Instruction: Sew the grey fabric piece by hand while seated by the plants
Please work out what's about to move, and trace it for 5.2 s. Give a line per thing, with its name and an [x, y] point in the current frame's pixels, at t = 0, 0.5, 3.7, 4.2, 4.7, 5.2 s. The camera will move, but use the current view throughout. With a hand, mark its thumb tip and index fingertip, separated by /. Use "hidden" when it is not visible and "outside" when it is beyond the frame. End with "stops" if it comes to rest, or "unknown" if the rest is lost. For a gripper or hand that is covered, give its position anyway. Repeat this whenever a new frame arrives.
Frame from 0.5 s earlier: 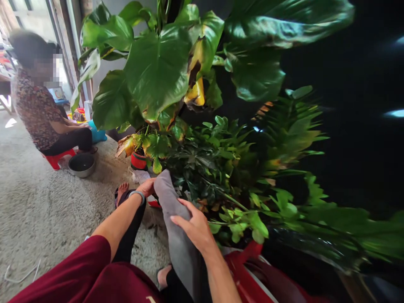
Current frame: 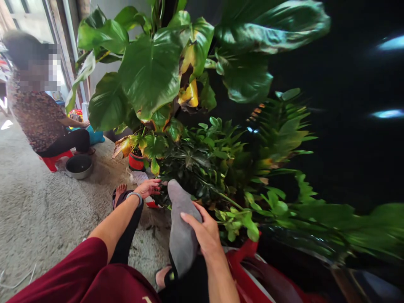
grey cloth: [183, 226] [180, 233] [185, 221] [183, 220] [185, 230] [191, 237]
right hand: [188, 207]/[192, 199] [185, 217]/[186, 208] [192, 195]/[187, 198] [176, 200]/[181, 194] [178, 217]/[180, 205] [187, 219]/[191, 212]

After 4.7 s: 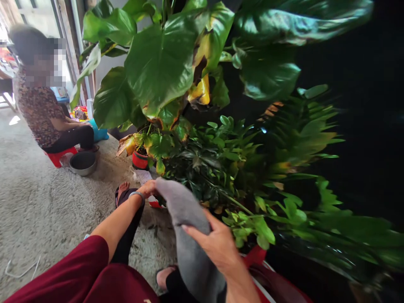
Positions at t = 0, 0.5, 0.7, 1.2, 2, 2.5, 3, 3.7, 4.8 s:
grey cloth: [191, 236] [196, 243] [224, 196] [235, 205] [183, 238] [183, 222] [192, 217] [179, 211] [192, 200]
right hand: [183, 221]/[186, 208] [192, 224]/[196, 216] [210, 201]/[219, 201] [217, 208]/[229, 211] [190, 221]/[193, 220] [186, 215]/[189, 211] [192, 215]/[195, 214] [179, 201]/[181, 196] [188, 199]/[190, 193]

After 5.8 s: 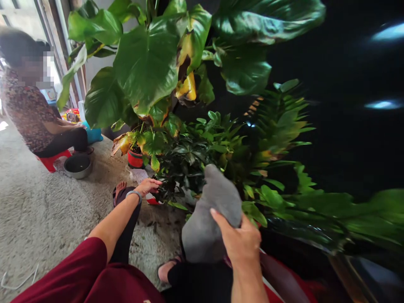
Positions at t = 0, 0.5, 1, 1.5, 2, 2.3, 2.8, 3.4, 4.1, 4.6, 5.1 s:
grey cloth: [211, 217] [208, 219] [192, 221] [185, 224] [176, 232] [175, 186] [170, 178] [179, 206] [190, 212] [190, 169] [203, 168]
left hand: [162, 188]/[161, 186] [162, 188]/[161, 185] [162, 188]/[161, 186] [161, 188]/[160, 185] [161, 188]/[161, 187] [162, 189]/[161, 187] [160, 189]/[161, 187] [159, 190]/[159, 189] [192, 225]/[187, 198] [192, 172]/[193, 158] [201, 179]/[202, 162]
right hand: [210, 210]/[215, 209] [212, 208]/[218, 207] [199, 209]/[202, 209] [192, 211]/[195, 212] [176, 214]/[176, 211] [175, 190]/[176, 186] [171, 189]/[173, 185] [184, 203]/[183, 202] [178, 228]/[185, 208] [194, 216]/[197, 204] [208, 210]/[203, 203]

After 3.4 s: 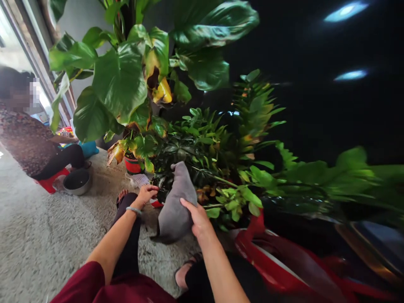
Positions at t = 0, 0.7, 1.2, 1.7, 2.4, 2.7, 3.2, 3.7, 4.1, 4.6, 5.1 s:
grey cloth: [177, 205] [186, 208] [180, 167] [191, 164] [180, 207] [193, 172] [182, 177] [164, 170] [151, 170] [147, 180] [148, 183]
left hand: [158, 193]/[158, 192] [190, 220]/[183, 195] [182, 169]/[180, 156] [191, 174]/[190, 158] [187, 198]/[189, 183] [197, 179]/[192, 166] [187, 180]/[182, 167] [170, 177]/[165, 164] [155, 172]/[149, 165] [147, 169]/[142, 159] unknown
right hand: [181, 201]/[181, 200] [179, 226]/[181, 205] [194, 212]/[196, 201] [206, 204]/[201, 198] [209, 210]/[203, 207] [212, 211]/[205, 207] stops

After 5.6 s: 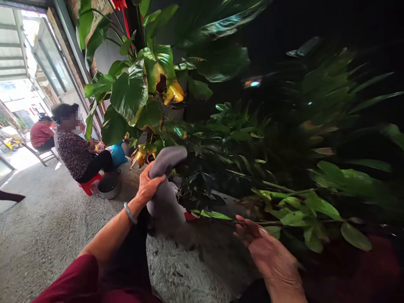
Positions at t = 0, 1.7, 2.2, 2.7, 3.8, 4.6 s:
grey cloth: [165, 183] hidden [215, 179] [208, 177] [195, 198] [194, 178]

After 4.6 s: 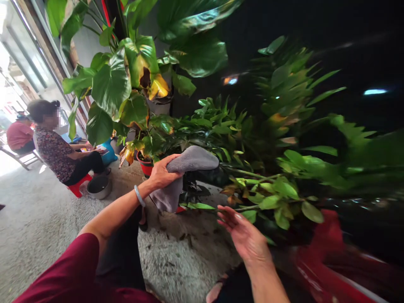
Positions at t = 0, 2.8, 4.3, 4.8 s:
grey cloth: [180, 173] [158, 189] [166, 204] [166, 196]
left hand: [181, 175]/[182, 157] [166, 183]/[163, 173] [174, 198]/[174, 187] [176, 187]/[175, 173]
right hand: [232, 215]/[226, 209] [232, 219]/[226, 214] [231, 222]/[227, 217] [236, 223]/[231, 216]

